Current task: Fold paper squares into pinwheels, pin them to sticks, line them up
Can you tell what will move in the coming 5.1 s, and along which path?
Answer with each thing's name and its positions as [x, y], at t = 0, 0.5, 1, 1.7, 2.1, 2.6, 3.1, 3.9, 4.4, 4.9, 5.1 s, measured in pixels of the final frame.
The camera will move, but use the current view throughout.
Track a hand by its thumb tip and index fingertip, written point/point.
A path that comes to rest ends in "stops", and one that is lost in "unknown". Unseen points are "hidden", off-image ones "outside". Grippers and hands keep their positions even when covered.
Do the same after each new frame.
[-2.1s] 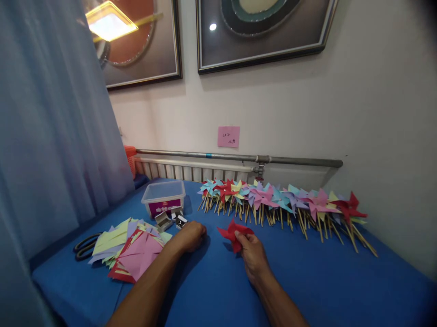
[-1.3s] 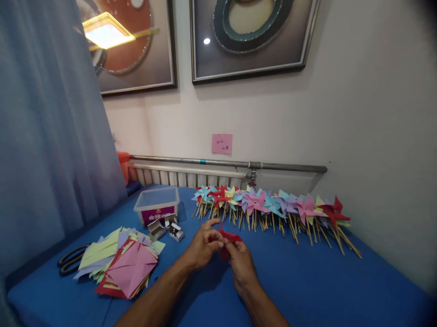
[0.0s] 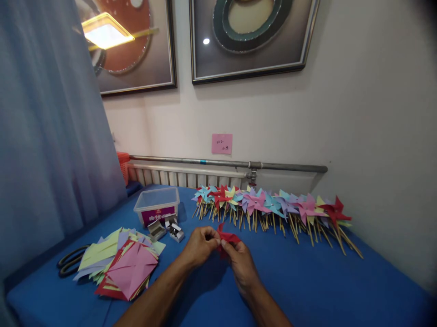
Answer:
wooden stick: hidden hidden hidden hidden hidden hidden hidden hidden hidden [163, 185] [179, 190]
left hand: [220, 240]/[219, 243] [220, 241]/[219, 244] [219, 242]/[219, 245] [219, 242]/[220, 243] [217, 234]/[215, 234] [223, 242]/[217, 243] [220, 243]/[218, 243] [182, 202]/[184, 201] unknown
right hand: [221, 238]/[218, 234] [220, 238]/[218, 235] [220, 238]/[219, 237] [220, 239]/[221, 238] [223, 237]/[222, 233] [221, 238]/[219, 235] [219, 239]/[218, 236] [223, 238]/[226, 242] stops

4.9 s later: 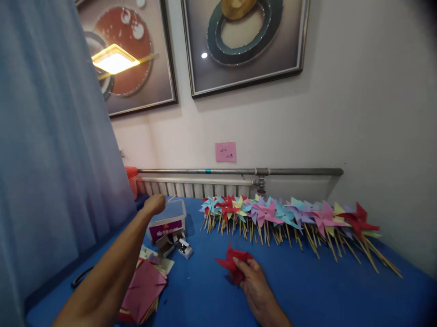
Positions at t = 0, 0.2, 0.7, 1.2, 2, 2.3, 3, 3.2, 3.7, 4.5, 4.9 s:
red paper pinwheel: [234, 262] [236, 260] [239, 259] [237, 261] [241, 259] [240, 258] [250, 254] [244, 256] [241, 256] [242, 257] [236, 259]
wooden stick: [169, 200] [184, 205] [201, 241] [204, 244] [209, 249] [208, 251] [219, 260] [219, 260] [226, 264] [222, 256] hidden
left hand: [169, 201]/[168, 202] [182, 211]/[182, 212] [206, 233]/[206, 236] unknown
right hand: [232, 255]/[235, 259] [234, 254]/[237, 258] [235, 253]/[240, 257] [233, 254]/[238, 258] [237, 252]/[243, 257] [238, 252]/[243, 257] [246, 250]/[250, 252] [243, 251]/[248, 253] [238, 252]/[241, 255] [240, 251]/[243, 252] [234, 253]/[236, 250]

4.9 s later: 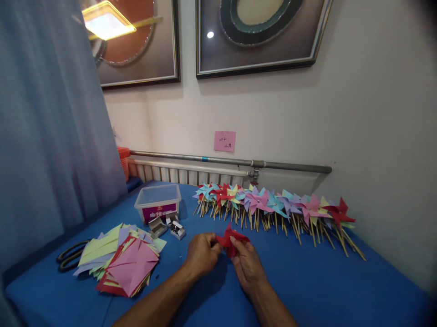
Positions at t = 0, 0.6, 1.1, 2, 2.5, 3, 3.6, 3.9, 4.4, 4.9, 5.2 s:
red paper pinwheel: [230, 240] [229, 240] [229, 240] [230, 240] [231, 240] [239, 239] [216, 213] [217, 213] [223, 208] [222, 208] [220, 213]
wooden stick: hidden hidden hidden hidden hidden [227, 248] [213, 234] [216, 233] [222, 225] [220, 226] [219, 233]
left hand: [219, 244]/[219, 252] [219, 246]/[222, 251] [219, 245]/[221, 251] [224, 246]/[226, 251] [224, 247]/[225, 254] [225, 253]/[223, 255] [217, 235]/[212, 237] [221, 236]/[214, 238] [223, 240]/[220, 241] stops
right hand: [229, 235]/[230, 232] [228, 235]/[229, 235] [228, 235]/[228, 234] [231, 234]/[235, 238] [230, 235]/[234, 237] [237, 232]/[240, 234] [216, 242]/[220, 246] [212, 247]/[216, 254] [219, 246]/[218, 253] stops

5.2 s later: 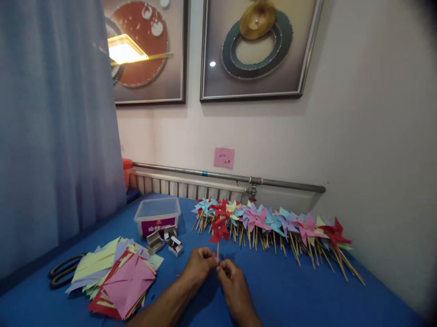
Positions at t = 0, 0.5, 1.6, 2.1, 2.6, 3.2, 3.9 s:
red paper pinwheel: [219, 229] [219, 229] [244, 218] [242, 216] [245, 218] stops
wooden stick: [218, 250] [217, 250] [244, 233] [243, 232] [249, 236] hidden hidden
left hand: [221, 258]/[216, 259] [219, 257]/[214, 262] [242, 242]/[244, 244] [241, 238]/[242, 239] [238, 236]/[237, 242] [211, 246]/[208, 260] [210, 249]/[209, 258]

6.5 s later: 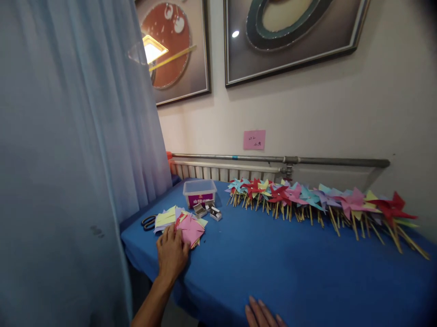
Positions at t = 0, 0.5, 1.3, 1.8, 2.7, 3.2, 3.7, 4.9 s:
pink paper square: [190, 230] [187, 227] [255, 249] [270, 236] [264, 232] stops
left hand: [183, 239]/[181, 231] [181, 234]/[183, 230] [253, 243]/[247, 256] [256, 212]/[254, 223] [259, 220]/[251, 225] [260, 221]/[254, 224] [259, 228]/[263, 231] [261, 224]/[257, 229]

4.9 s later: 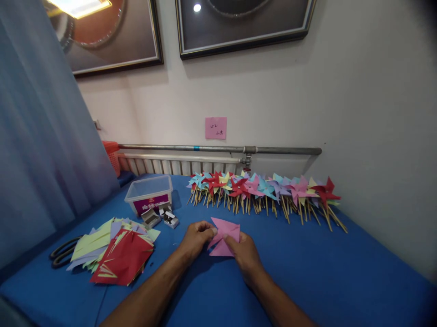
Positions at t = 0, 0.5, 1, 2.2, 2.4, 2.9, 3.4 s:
left hand: [218, 229]/[214, 234] [220, 236]/[214, 236] [219, 236]/[210, 237] [219, 237]/[210, 238] stops

